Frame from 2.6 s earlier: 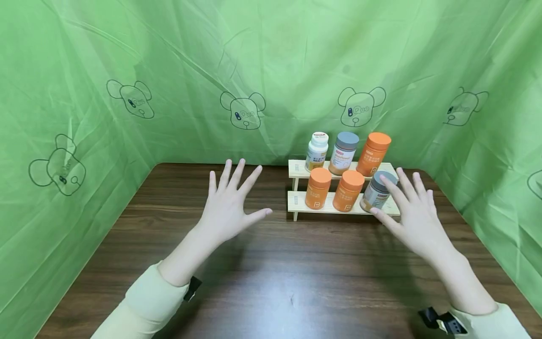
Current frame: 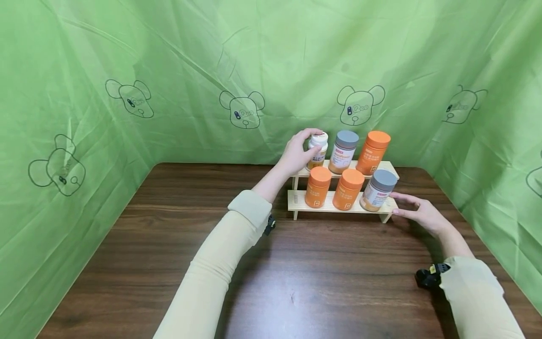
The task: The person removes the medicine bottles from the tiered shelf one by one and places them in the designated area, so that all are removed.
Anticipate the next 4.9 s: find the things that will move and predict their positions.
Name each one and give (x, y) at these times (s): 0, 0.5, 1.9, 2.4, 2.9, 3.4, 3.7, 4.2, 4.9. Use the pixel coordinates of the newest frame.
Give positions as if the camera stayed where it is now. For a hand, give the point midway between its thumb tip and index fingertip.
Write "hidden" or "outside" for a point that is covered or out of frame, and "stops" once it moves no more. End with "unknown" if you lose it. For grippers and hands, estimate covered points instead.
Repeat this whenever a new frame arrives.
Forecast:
small white bottle with yellow label: (318, 151) (316, 151) (282, 148) (272, 157) (265, 166) (262, 173) stops
left hand: (322, 138) (320, 139) (282, 134) (273, 146) (264, 155) (261, 163) (261, 163) (262, 159) (274, 147)

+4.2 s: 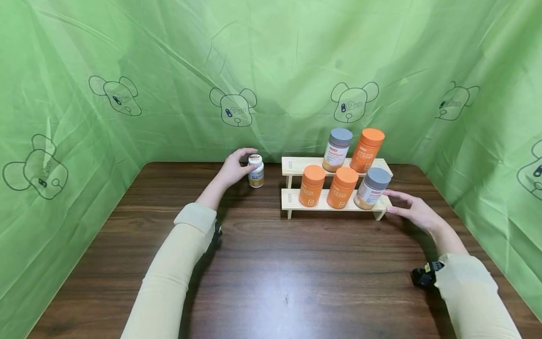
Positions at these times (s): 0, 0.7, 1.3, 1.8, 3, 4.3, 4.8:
left hand: (255, 158) (267, 146) (288, 132) unknown

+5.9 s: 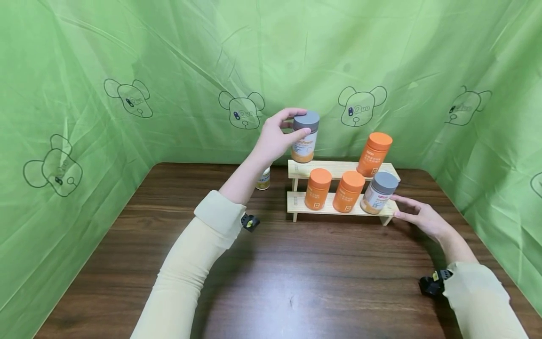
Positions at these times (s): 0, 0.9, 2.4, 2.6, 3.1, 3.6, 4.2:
gray-capped bottle with white label: (305, 137) (262, 139) (235, 166) stops
left hand: (307, 119) (259, 123) (231, 156) (232, 159) (232, 161) (231, 159) (240, 145)

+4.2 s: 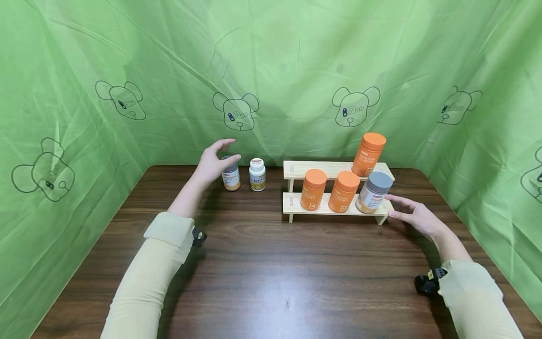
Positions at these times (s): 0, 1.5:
left hand: (234, 147) (299, 116)

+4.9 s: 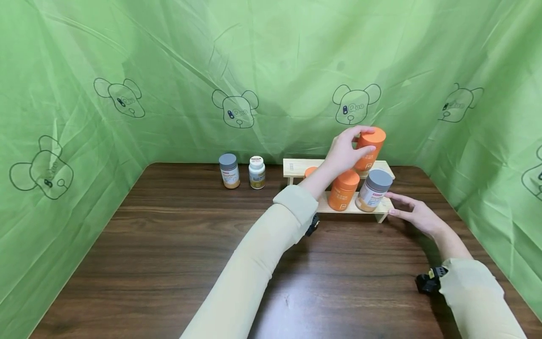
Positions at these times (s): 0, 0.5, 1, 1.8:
orange bottle: (368, 150) (367, 145) (354, 140) (323, 130)
left hand: (376, 137) (373, 132) (361, 127) (328, 116)

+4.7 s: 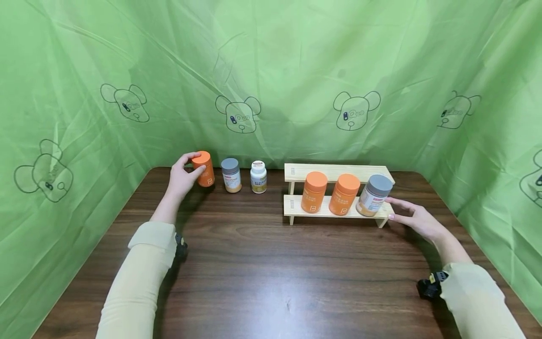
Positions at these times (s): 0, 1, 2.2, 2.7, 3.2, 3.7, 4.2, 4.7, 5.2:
left hand: (199, 160) (200, 166) (215, 151) (232, 151) (254, 152) (280, 158) (303, 172) (313, 180) (316, 183)

